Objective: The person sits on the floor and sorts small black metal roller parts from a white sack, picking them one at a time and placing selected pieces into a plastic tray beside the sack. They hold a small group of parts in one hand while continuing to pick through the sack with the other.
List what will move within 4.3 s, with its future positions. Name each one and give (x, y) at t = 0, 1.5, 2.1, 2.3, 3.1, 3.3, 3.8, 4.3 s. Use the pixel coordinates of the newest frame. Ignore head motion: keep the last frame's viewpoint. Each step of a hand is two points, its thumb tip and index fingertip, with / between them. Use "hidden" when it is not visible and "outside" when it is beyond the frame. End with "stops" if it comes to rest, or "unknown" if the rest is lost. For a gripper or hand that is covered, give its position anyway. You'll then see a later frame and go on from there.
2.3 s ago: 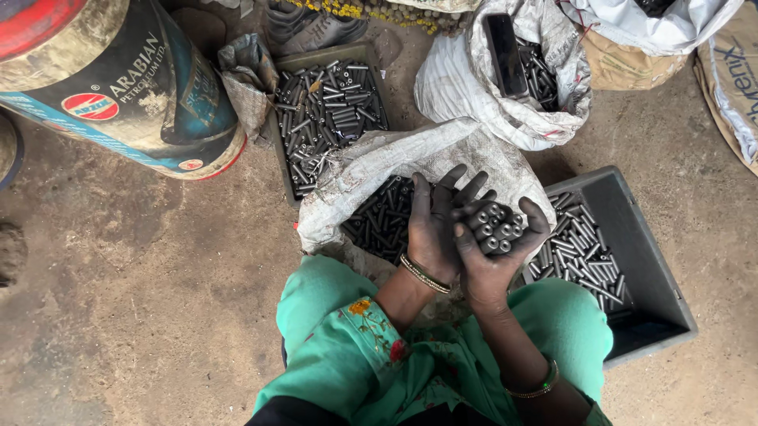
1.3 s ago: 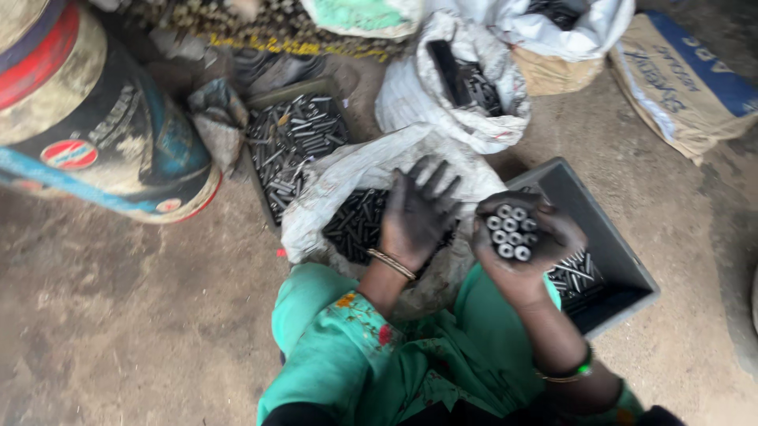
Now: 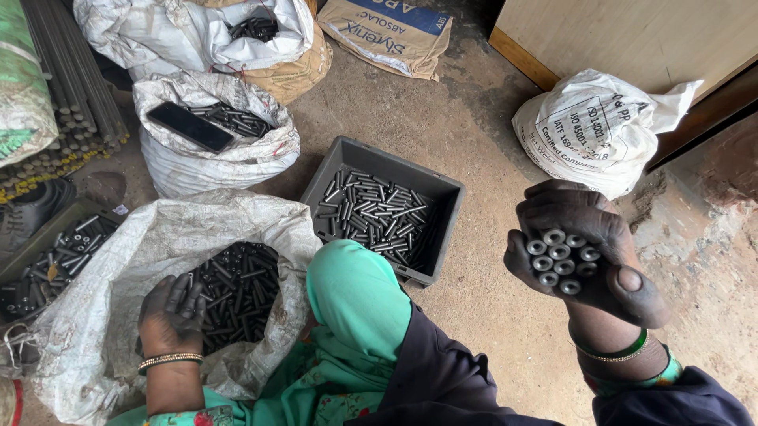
bunch of black metal rollers: (561, 262) (574, 222) (501, 219) (497, 219) (450, 202) (419, 189) hidden hidden
left hand: (167, 283)/(169, 279) (164, 290)/(160, 289) (165, 289)/(160, 290) (165, 290)/(161, 291) (171, 291)/(165, 290) (171, 288)/(167, 289) (173, 272)/(166, 268) (224, 285)/(192, 302)
right hand: (615, 277)/(532, 226) (528, 210)/(576, 182) (507, 181)/(507, 186) (501, 182)/(498, 187) (456, 173)/(458, 176) (443, 154)/(435, 181) (253, 159)/(247, 154) (267, 143)/(266, 144)

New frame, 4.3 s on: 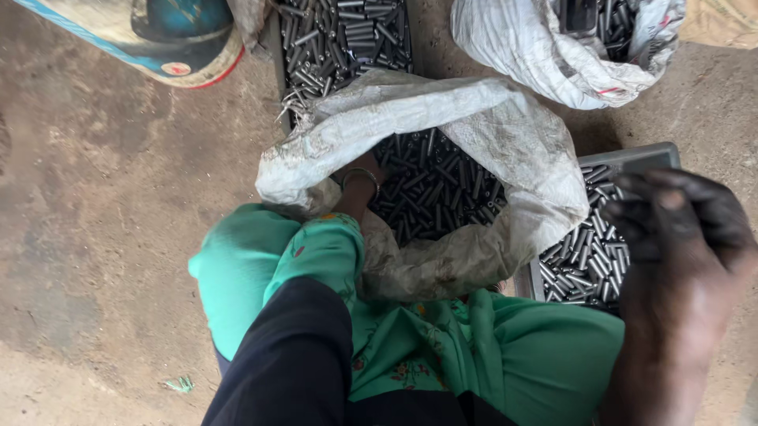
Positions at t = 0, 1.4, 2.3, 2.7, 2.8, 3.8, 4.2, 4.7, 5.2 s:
bunch of black metal rollers: hidden hidden hidden hidden hidden hidden hidden (407, 196) (426, 202)
left hand: (398, 166)/(367, 147) (420, 203)/(412, 178) (399, 202)/(404, 169) (397, 195)/(405, 178) (394, 194)/(401, 177) (382, 211)/(382, 197) (392, 198)/(388, 185) (412, 157)/(420, 171) (427, 157)/(438, 180)
right hand: (664, 196)/(657, 189) (665, 240)/(651, 231) (568, 269)/(557, 248) (575, 274)/(568, 249) (579, 272)/(574, 245) (530, 265)/(523, 245) (537, 252)/(530, 234) (441, 217)/(465, 190) (461, 182)/(442, 176)

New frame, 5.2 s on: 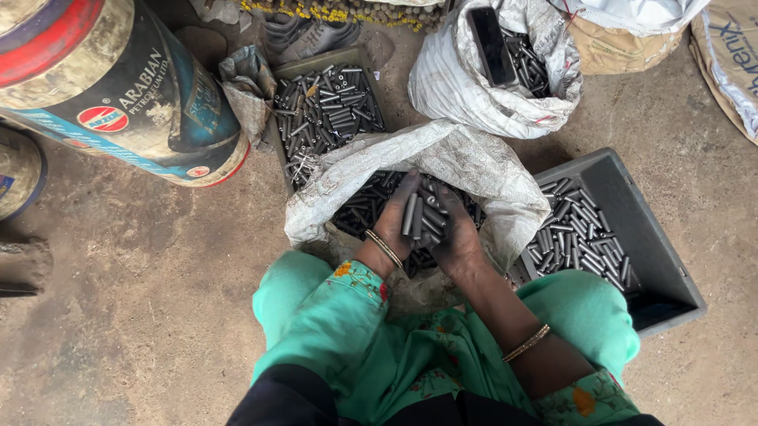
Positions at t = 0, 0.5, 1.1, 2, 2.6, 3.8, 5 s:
bunch of black metal rollers: (424, 214) (424, 219) (419, 217) (433, 218) (437, 212) (424, 238) (437, 212)
left hand: (416, 176)/(429, 194) (439, 203)/(401, 201) (400, 182)/(408, 185) (387, 178)/(391, 177) (418, 201)/(406, 197) (433, 184)/(433, 177) (376, 180)/(422, 174)
right hand: (448, 191)/(432, 192) (443, 205)/(425, 210) (409, 214)/(417, 201) (436, 205)/(434, 202) (434, 205)/(426, 199) (419, 226)/(410, 226) (412, 216)/(451, 183)

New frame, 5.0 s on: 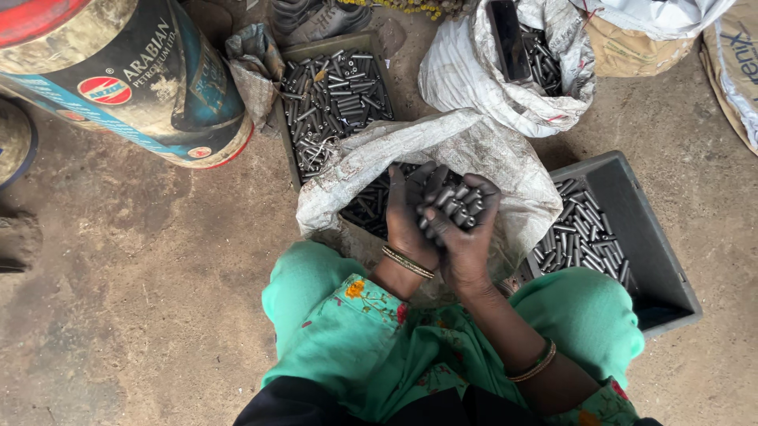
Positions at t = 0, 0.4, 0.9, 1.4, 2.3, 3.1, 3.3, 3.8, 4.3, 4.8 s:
bunch of black metal rollers: (452, 208) (455, 212) (470, 230) (538, 251) outside outside outside outside outside outside
left hand: (390, 172)/(436, 169) (383, 165)/(439, 141) (389, 173)/(447, 158) (385, 161)/(419, 148) (356, 157)/(369, 162) (363, 166)/(365, 161) stops
right hand: (429, 211)/(469, 179) (419, 216)/(482, 179) (439, 225)/(501, 196) (568, 218)/(584, 221) (756, 401)/outside outside outside outside outside outside

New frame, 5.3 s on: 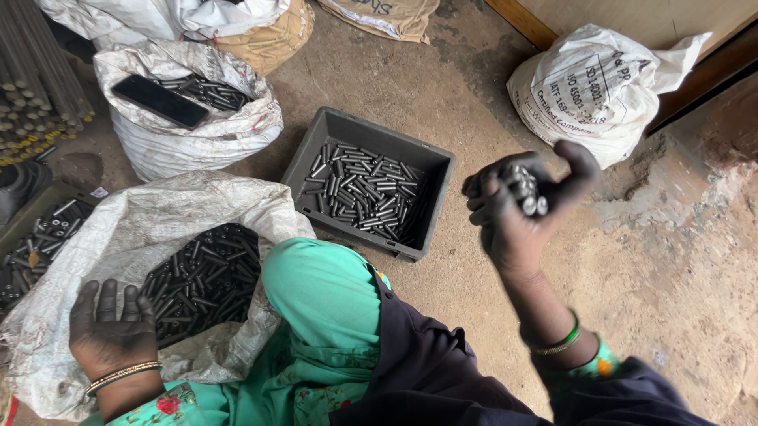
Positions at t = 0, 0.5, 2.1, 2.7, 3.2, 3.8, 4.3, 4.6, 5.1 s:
bunch of black metal rollers: (523, 189) (499, 217) hidden hidden hidden hidden hidden hidden hidden
left hand: (81, 295)/(91, 284) (49, 317)/(68, 308) (152, 232)/(131, 218) (205, 250)/(197, 248) (281, 266)/(234, 269) (285, 263)/(236, 257) (286, 254)/(267, 227) (283, 259)/(270, 237) (273, 274)/(245, 264)
right hand: (494, 188)/(542, 162) (511, 174)/(514, 185) (390, 103)/(384, 103) (214, 218)/(210, 209) (247, 188)/(238, 175) (250, 187)/(239, 171) (249, 190)/(236, 175) (248, 182)/(237, 169) (239, 182)/(228, 170)

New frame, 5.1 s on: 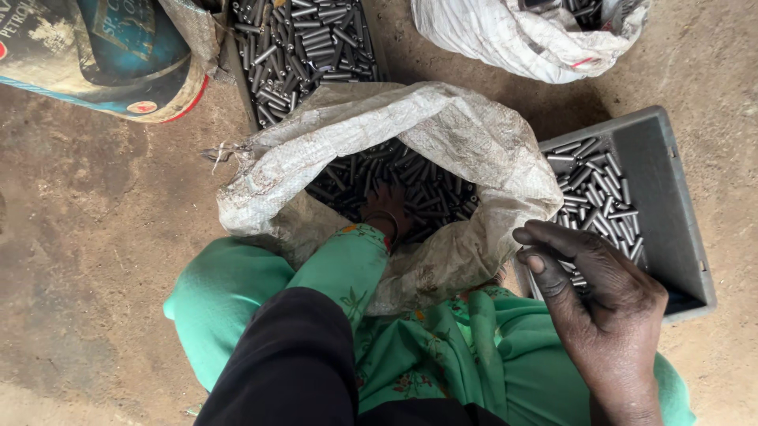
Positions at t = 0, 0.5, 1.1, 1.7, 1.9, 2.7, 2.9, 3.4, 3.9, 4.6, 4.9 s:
bunch of black metal rollers: hidden hidden hidden hidden hidden hidden (397, 176) (391, 224) (409, 185) (438, 186) (425, 187)
left hand: (412, 219)/(401, 184) (415, 217)/(421, 188) (413, 212)/(423, 182) (411, 229)/(421, 190) (412, 227)/(419, 192) (416, 217)/(408, 191) (418, 184)/(408, 173) (405, 201)/(418, 198) (430, 181)/(421, 157) (437, 205)/(437, 152) (408, 175)/(395, 132)
right hand: (531, 255)/(535, 226) (521, 264)/(527, 233) (531, 265)/(538, 237) (513, 261)/(519, 233) (511, 260)/(516, 234) (507, 241)/(511, 218) (499, 228)/(500, 204) (386, 281)/(395, 178) (448, 202)/(436, 155) (456, 145)/(440, 149) (446, 150)/(432, 154)

